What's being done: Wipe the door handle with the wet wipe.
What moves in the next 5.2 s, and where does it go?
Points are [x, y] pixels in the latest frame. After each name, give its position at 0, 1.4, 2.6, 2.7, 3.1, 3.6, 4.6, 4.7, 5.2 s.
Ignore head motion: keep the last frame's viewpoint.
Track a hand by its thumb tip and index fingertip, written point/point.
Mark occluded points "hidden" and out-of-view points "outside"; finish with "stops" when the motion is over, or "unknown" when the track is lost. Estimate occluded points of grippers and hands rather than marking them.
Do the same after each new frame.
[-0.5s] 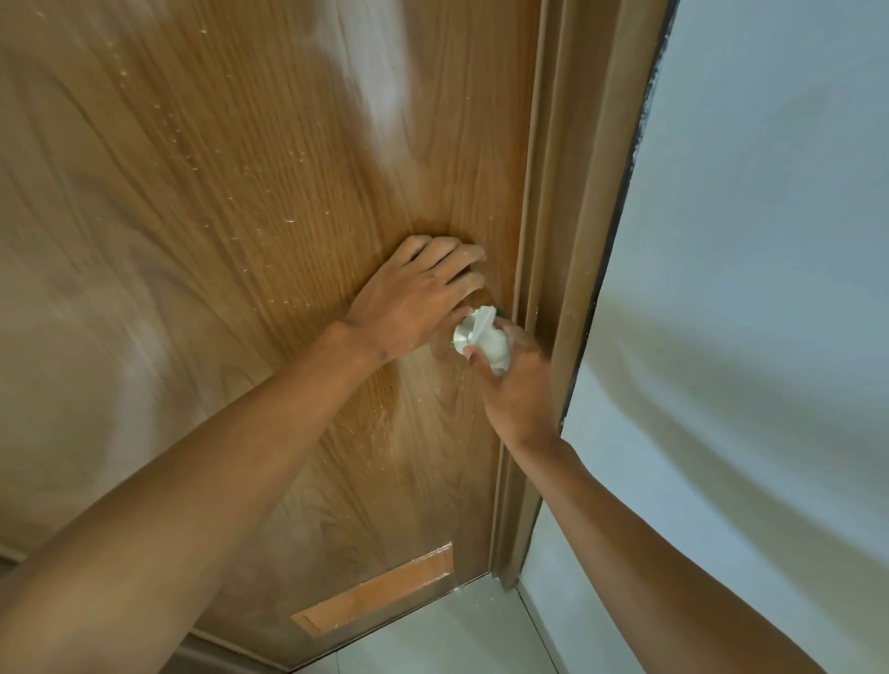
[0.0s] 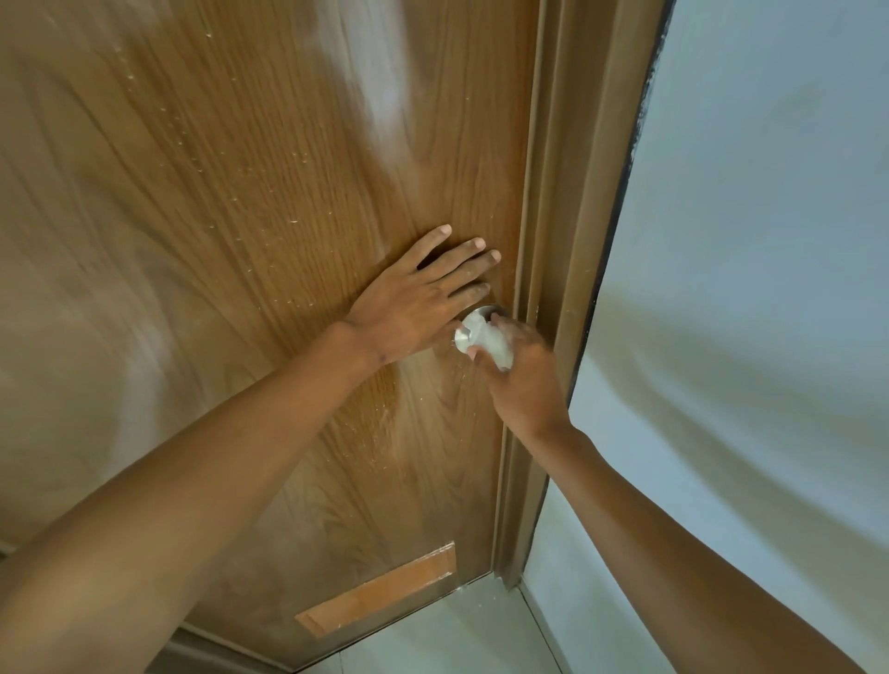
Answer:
white wet wipe: [488, 339] [496, 371] [486, 337] [487, 334] [489, 337] [538, 355] [465, 340] [467, 352] [466, 391]
left hand: [464, 317]/[486, 271] [461, 313]/[487, 272] [456, 308]/[483, 269] [455, 308]/[483, 270] [460, 312]/[484, 271] [462, 312]/[480, 273] [463, 312]/[480, 275] [462, 315]/[479, 275] [459, 385]/[465, 373]
right hand: [470, 341]/[489, 313] [501, 341]/[481, 330] [474, 350]/[500, 319] [470, 337]/[495, 326] [476, 336]/[498, 340] [520, 351]/[533, 348] [472, 361]/[468, 342] [488, 380]/[477, 359] [466, 394]/[464, 378]

